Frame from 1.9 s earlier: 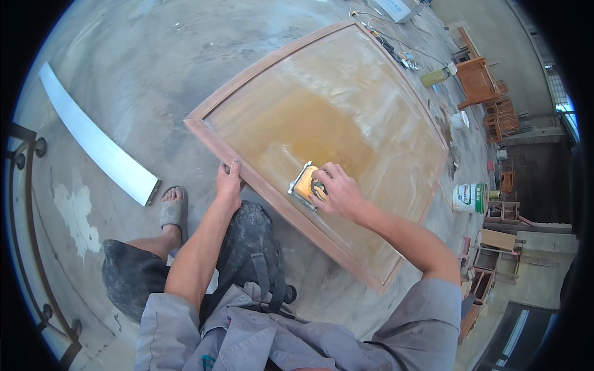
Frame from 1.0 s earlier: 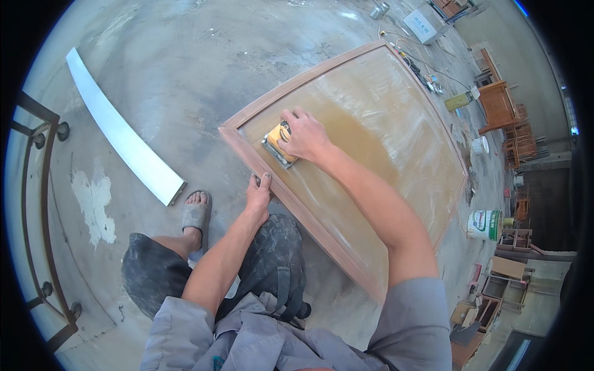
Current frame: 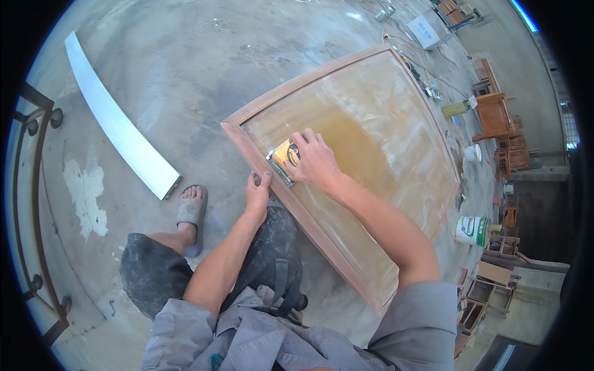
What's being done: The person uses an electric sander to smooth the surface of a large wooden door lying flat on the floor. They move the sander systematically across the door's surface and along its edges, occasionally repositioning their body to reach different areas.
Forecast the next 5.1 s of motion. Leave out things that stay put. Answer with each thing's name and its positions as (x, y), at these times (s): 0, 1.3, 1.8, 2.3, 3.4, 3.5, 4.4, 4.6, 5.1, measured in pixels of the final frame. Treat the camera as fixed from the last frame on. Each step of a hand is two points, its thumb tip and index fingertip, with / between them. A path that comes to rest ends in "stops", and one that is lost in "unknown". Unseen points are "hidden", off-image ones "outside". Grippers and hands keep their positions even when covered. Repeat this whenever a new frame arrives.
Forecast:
yellow electric palm sander: (287, 161) (295, 121) (301, 110) (272, 127) (286, 118) (290, 114) (259, 135) (287, 123) (272, 134)
left hand: (269, 171)/(259, 169) (269, 175)/(259, 173) (270, 176)/(259, 175) (267, 176)/(262, 176) (268, 179)/(272, 179) (270, 178)/(274, 179) (265, 178)/(267, 181) stops
right hand: (288, 162)/(296, 140) (295, 117)/(304, 94) (298, 104)/(308, 79) (272, 124)/(276, 98) (280, 113)/(288, 89) (288, 108)/(296, 84) (259, 134)/(264, 106) (285, 119)/(294, 96) (269, 131)/(280, 106)

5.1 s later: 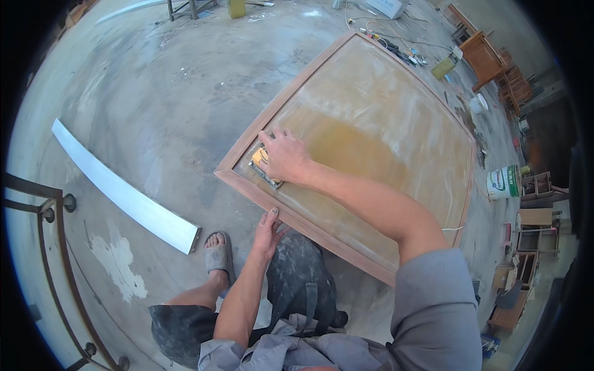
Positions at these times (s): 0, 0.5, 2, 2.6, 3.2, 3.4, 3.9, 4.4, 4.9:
yellow electric palm sander: (266, 165) (278, 165) (305, 167) (306, 172) (315, 188) (346, 153) (345, 168) (341, 196) (345, 217)
right hand: (263, 163)/(265, 136) (274, 163)/(279, 136) (302, 162)/(310, 140) (304, 169)/(311, 147) (314, 187)/(320, 167) (345, 145)/(355, 128) (346, 163)/(355, 145) (341, 195)/(349, 177) (345, 219)/(353, 202)

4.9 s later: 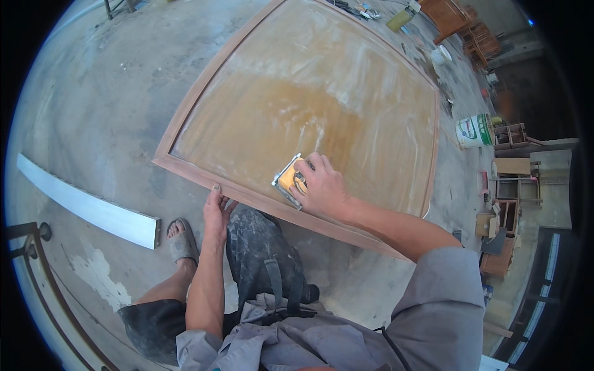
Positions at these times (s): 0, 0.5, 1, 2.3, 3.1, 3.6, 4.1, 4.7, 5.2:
yellow electric palm sander: (293, 181) (306, 167) (324, 149) (343, 148) (338, 184) (337, 188) (353, 137) (340, 158) (339, 146)
left hand: (215, 186)/(225, 184) (212, 186)/(221, 184) (213, 185)/(223, 185) (266, 180)/(254, 154) (196, 208)/(191, 179) (183, 329)/(164, 300) (196, 326)/(169, 291) (169, 278)/(155, 258) (171, 281)/(158, 265)
right hand: (294, 184)/(299, 164) (308, 169)/(316, 151) (327, 144)/(337, 128) (345, 142)/(358, 127) (336, 185)/(351, 175) (330, 191)/(346, 183) (346, 139)/(358, 132) (333, 162)/(349, 158) (335, 147)/(350, 141)

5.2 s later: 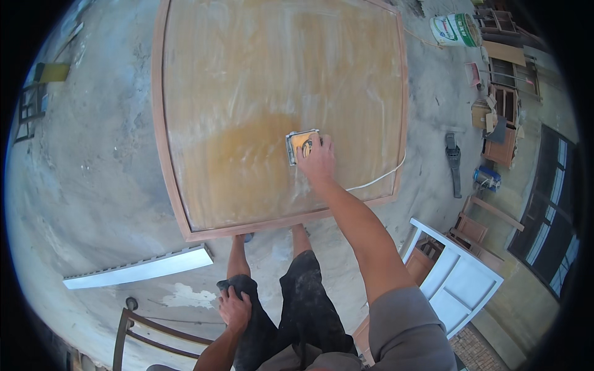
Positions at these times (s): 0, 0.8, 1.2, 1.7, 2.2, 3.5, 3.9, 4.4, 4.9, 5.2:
yellow electric palm sander: (303, 147) (289, 182) (286, 136) (278, 149) (273, 167) (260, 135) (254, 142) (258, 177) (248, 121) (251, 184)
right hand: (300, 150)/(311, 138) (284, 192)/(293, 181) (281, 138)/(292, 124) (275, 157)/(282, 143) (270, 179)/(275, 164) (258, 147)/(263, 129) (253, 155)/(258, 140) (260, 195)/(260, 181) (247, 125)/(252, 106) (256, 204)/(252, 191)

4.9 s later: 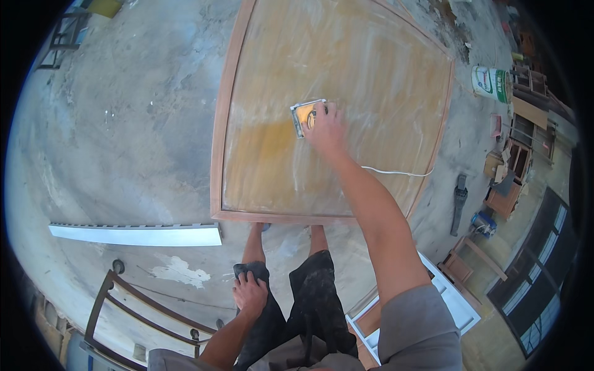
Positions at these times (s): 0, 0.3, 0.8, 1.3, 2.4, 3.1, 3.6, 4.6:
yellow electric palm sander: (309, 119) (292, 178) (291, 131) (273, 166) (259, 181) (261, 114) (255, 158) (244, 178)
right hand: (306, 122)/(317, 106) (291, 197)/(292, 185) (291, 145)/(294, 127) (277, 186)/(272, 174) (261, 201)/(255, 192) (266, 129)/(259, 113) (259, 180)/(247, 172) (242, 199)/(233, 193)

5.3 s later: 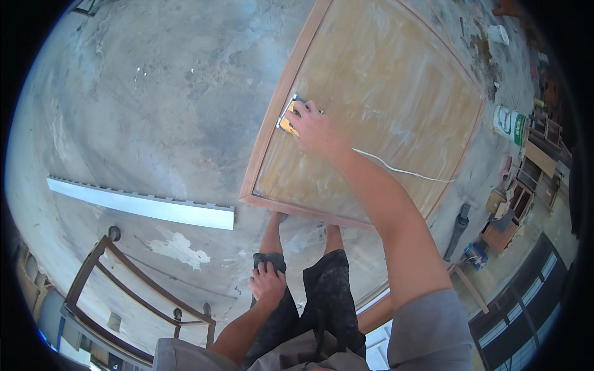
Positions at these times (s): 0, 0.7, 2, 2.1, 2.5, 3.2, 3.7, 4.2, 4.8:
yellow electric palm sander: (296, 116) (291, 140) (276, 172) (274, 176) (298, 191) (364, 213) (319, 199) (326, 150) (346, 115)
right hand: (302, 133)/(290, 116) (289, 158)/(281, 146) (265, 193)/(261, 185) (262, 196)/(259, 190) (287, 211)/(285, 205) (361, 229)/(358, 224) (314, 217)/(311, 213) (321, 168)/(319, 158) (341, 118)/(353, 108)

